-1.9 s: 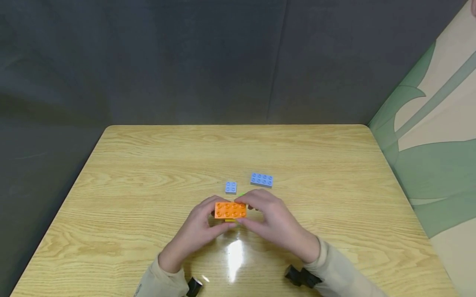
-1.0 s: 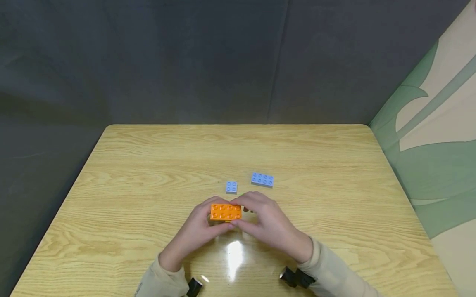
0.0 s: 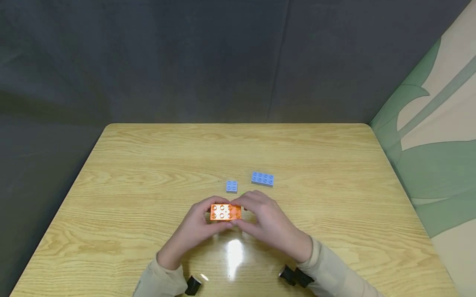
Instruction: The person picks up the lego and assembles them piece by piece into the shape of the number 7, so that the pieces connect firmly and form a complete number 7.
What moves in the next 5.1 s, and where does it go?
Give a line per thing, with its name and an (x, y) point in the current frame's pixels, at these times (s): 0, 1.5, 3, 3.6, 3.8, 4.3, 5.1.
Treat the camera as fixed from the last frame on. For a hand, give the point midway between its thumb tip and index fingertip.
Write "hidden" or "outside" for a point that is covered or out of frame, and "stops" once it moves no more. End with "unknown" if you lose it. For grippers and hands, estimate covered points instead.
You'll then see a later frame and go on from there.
left hand: (237, 215) (238, 216) (237, 215) (234, 217) (233, 216) (228, 213) (234, 205)

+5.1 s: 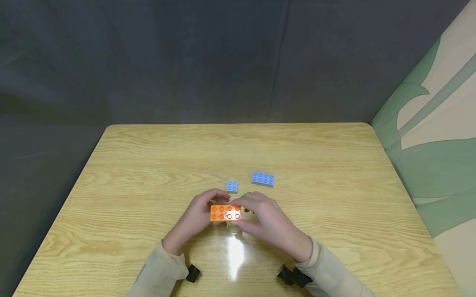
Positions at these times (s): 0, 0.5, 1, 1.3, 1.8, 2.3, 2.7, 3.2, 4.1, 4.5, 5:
blue 2x2 lego brick: (232, 186) (232, 186) (232, 186) (233, 184) (234, 182) (235, 180) stops
left hand: (235, 205) (237, 200) (241, 200) (244, 199) (247, 199) (249, 197) (249, 197) (251, 197) (249, 197) (249, 198) (244, 197)

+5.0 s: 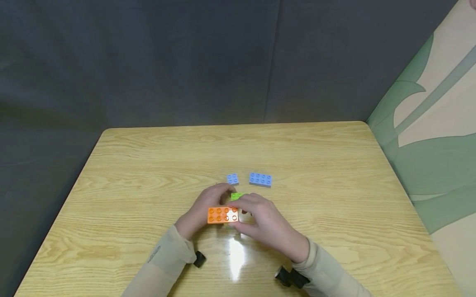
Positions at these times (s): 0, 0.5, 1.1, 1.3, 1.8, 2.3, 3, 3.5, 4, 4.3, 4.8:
green 2x2 lego brick: (237, 196) (231, 198) (226, 199) (221, 200) (212, 203) (206, 208) (200, 214) stops
left hand: (241, 198) (234, 201) (228, 202) (227, 203) (216, 206) (212, 210) (207, 216) (207, 217) (207, 218) (209, 216) (212, 217)

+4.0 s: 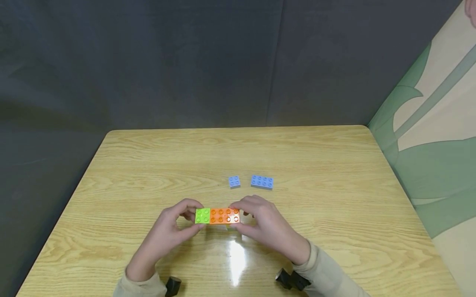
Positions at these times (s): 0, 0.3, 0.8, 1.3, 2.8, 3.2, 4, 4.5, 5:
right hand: (235, 217) (235, 217) (235, 217) (235, 217) (235, 218) (234, 218) (244, 204) (250, 201) (252, 200)

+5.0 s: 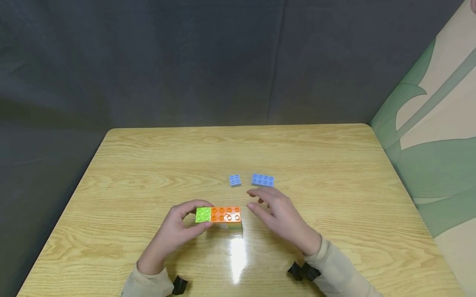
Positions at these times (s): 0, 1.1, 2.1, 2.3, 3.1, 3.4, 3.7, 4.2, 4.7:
right hand: (252, 199) (267, 184) (271, 181) (272, 181) (274, 182) stops

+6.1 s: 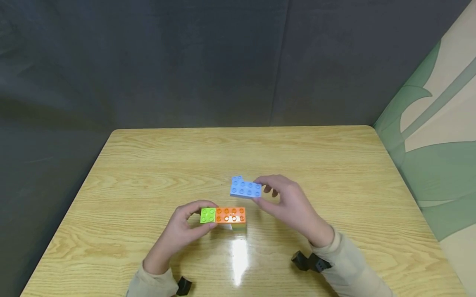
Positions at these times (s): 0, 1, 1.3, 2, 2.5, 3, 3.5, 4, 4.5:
blue 2x4 lego brick: (246, 189) (225, 205) (220, 209) (214, 213) stops
right hand: (258, 193) (239, 207) (233, 211) (227, 214) stops

